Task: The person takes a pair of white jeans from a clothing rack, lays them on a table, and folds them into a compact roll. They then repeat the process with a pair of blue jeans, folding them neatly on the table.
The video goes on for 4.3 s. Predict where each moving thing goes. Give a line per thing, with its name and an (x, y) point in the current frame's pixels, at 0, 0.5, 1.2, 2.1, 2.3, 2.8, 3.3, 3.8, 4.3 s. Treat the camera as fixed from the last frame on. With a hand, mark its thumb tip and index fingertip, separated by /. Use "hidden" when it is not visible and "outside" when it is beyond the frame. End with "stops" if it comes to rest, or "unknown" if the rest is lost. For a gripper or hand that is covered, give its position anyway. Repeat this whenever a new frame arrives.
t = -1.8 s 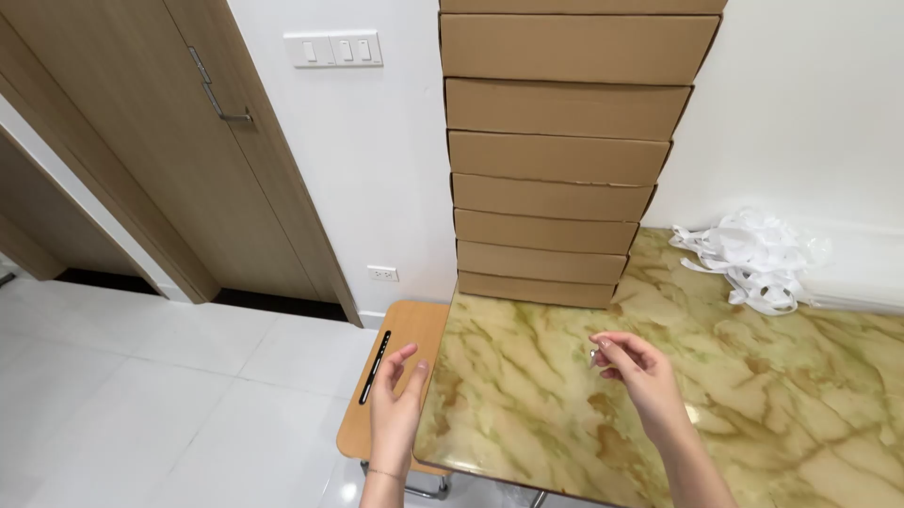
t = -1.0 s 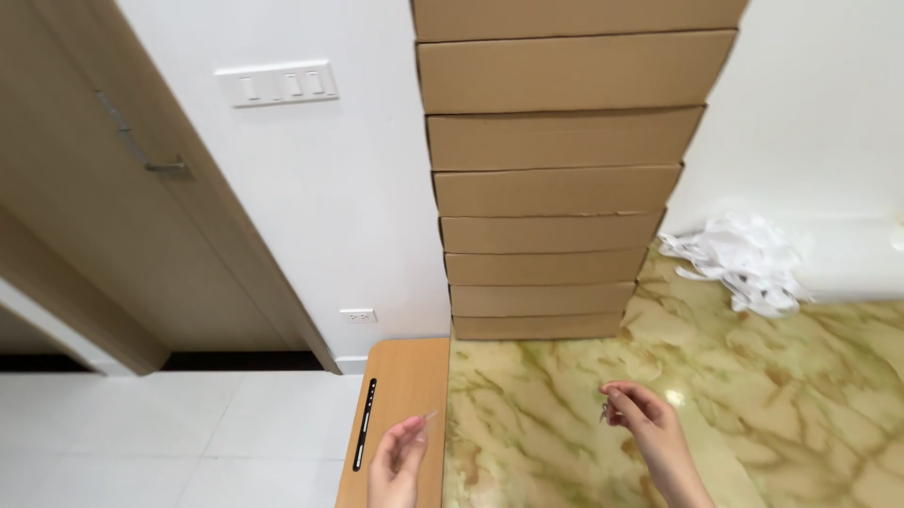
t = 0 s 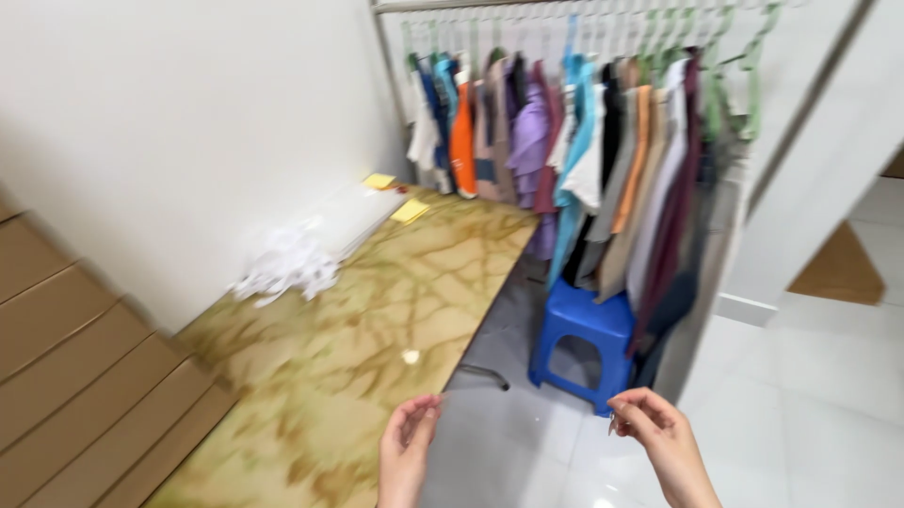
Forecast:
white jeans: (713, 275) (713, 275) (713, 275) (747, 101) (754, 143) (760, 207) (744, 236) (746, 241) (769, 238)
green plastic hanger: (751, 87) (751, 87) (751, 87) (770, 75) (771, 93) (776, 148) (749, 186) (804, 148) (885, 141)
left hand: (431, 411)/(431, 401) (644, 294)/(641, 289) (721, 195)/(717, 187) (757, 209)/(746, 198) (776, 190)/(767, 191) (787, 257)/(775, 253) (760, 274)/(761, 269) (774, 245)/(748, 235) (789, 192)/(728, 190)
right hand: (617, 406)/(612, 409) (763, 302)/(751, 294) (763, 120)/(771, 112) (773, 64)/(769, 62) (778, 80)/(774, 79) (782, 129)/(782, 132) (756, 160)/(755, 168) (781, 122)/(777, 131) (898, 130)/(884, 139)

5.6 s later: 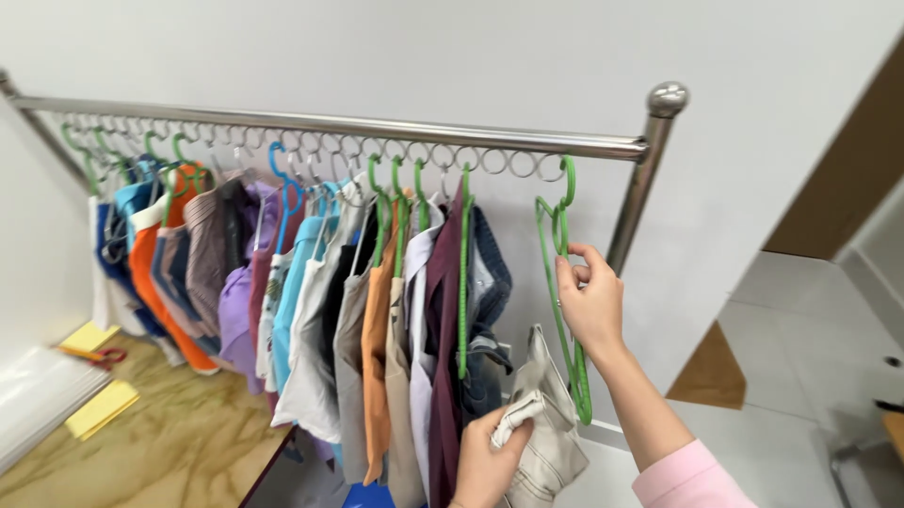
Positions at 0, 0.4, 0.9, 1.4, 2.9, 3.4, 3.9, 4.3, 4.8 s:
white jeans: (545, 437) (502, 470) outside outside outside outside outside hidden hidden
left hand: (530, 423)/(535, 418) (492, 455)/(489, 445) outside unknown
right hand: (563, 264)/(563, 260) (591, 313)/(584, 306) (518, 468)/(524, 446) outside outside outside outside unknown

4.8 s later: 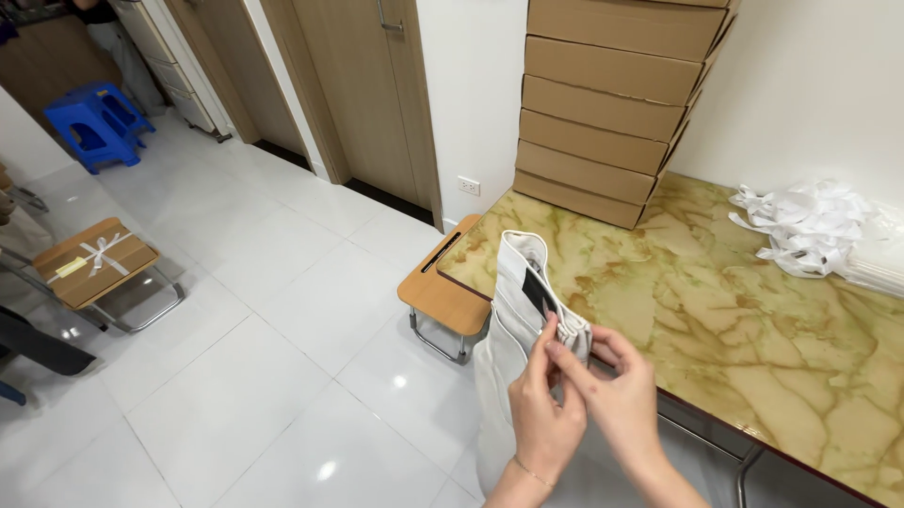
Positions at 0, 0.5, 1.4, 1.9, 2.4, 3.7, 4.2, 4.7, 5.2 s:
white jeans: (520, 339) (590, 411) (635, 349) (550, 327) (641, 305) (733, 313) (756, 337) (785, 334) (736, 315)
left hand: (562, 361)/(553, 316) (601, 392)/(611, 328) (718, 272)/(669, 219) (542, 203)/(479, 177) (490, 191)/(468, 202) (672, 307)/(681, 282) (806, 345)/(814, 330) (863, 369)/(859, 344) (818, 379)/(823, 344)
right hand: (556, 346)/(566, 336) (634, 371)/(636, 346) (602, 462)/(620, 456) outside (890, 380)/(900, 375) outside outside outside outside

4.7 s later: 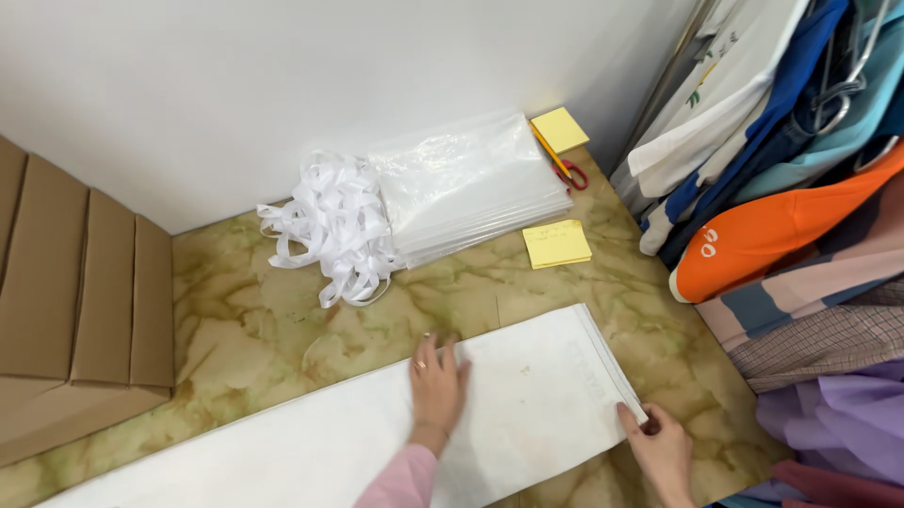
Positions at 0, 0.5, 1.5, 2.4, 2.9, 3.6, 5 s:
white jeans: (381, 437) (325, 464) (311, 481) (262, 499) outside (272, 506) outside
left hand: (469, 364)/(452, 340) (444, 431)/(422, 394) (440, 443)/(418, 404) outside/(187, 475) outside outside outside
right hand: (622, 408)/(635, 432) (610, 368)/(626, 374) (437, 445)/(432, 403) (349, 449)/(345, 410) (339, 438)/(338, 419) (457, 428)/(460, 390) outside

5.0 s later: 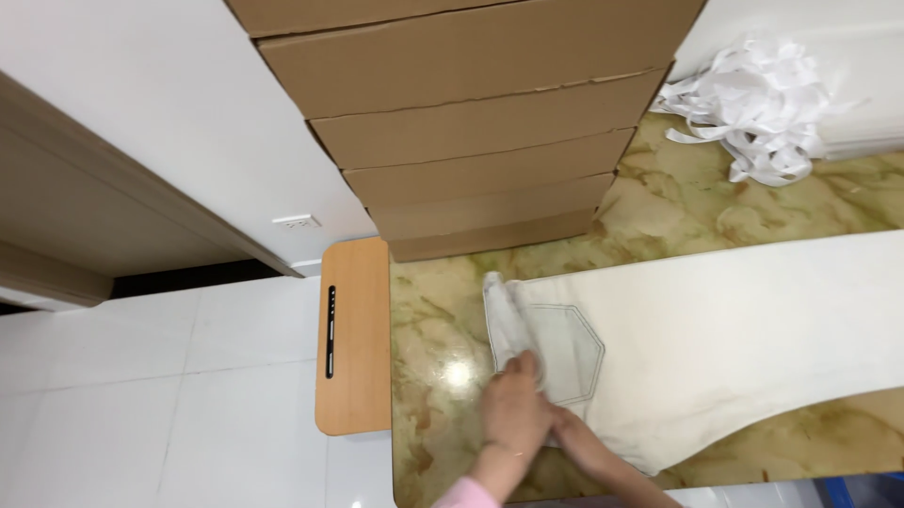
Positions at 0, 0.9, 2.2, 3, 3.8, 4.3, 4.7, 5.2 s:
white jeans: (678, 353) (709, 337) (728, 345) (763, 335) (724, 357) (728, 367) (757, 358) (753, 356)
left hand: (537, 395)/(526, 368) (493, 372)/(543, 343) (586, 339)/(589, 318) (591, 354)/(625, 304) (593, 366)/(629, 352) (624, 347)/(661, 351) (658, 349)/(673, 353) (613, 377)/(691, 348)
right hand: (546, 402)/(524, 393) (557, 349)/(575, 351) (589, 413)/(617, 396) (592, 423)/(645, 371) (574, 443)/(638, 382) (628, 423)/(677, 369) (642, 419)/(709, 369) (689, 401)/(676, 381)

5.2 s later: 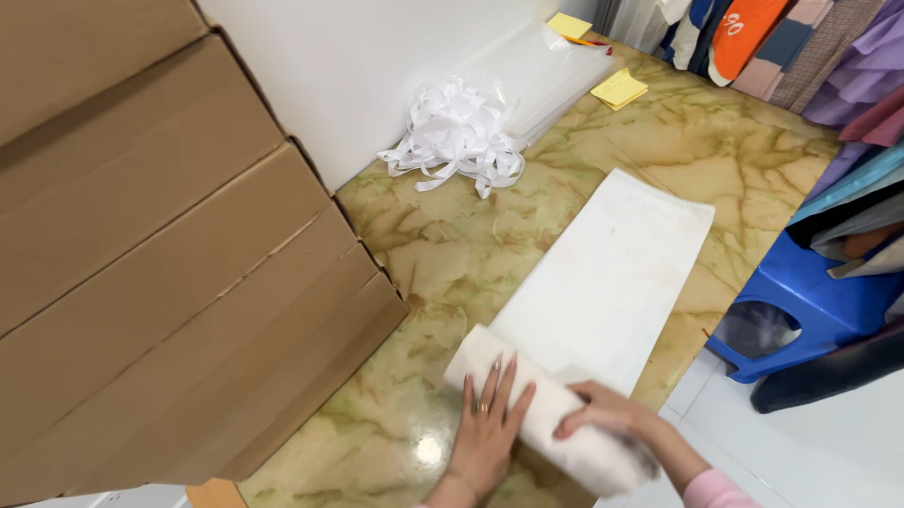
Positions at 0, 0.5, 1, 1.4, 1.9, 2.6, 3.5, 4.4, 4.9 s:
white jeans: (572, 360) (562, 381) (573, 352) (577, 344) (583, 310) (564, 362) (528, 420) (524, 415) (538, 403)
left hand: (503, 439)/(533, 380) (505, 448)/(529, 403) (527, 408)/(540, 374) (544, 408)/(564, 364) (557, 353)/(593, 301) (528, 426)/(525, 364) (567, 452)/(536, 432) (600, 492)/(558, 474) (591, 470)/(595, 455)
right hand: (559, 432)/(546, 407) (541, 454)/(545, 404) (566, 463)/(576, 382) (575, 434)/(580, 353) (594, 362)/(604, 322) (548, 423)/(575, 363) (583, 390)/(597, 353) (592, 379)/(601, 343) (466, 449)/(465, 362)

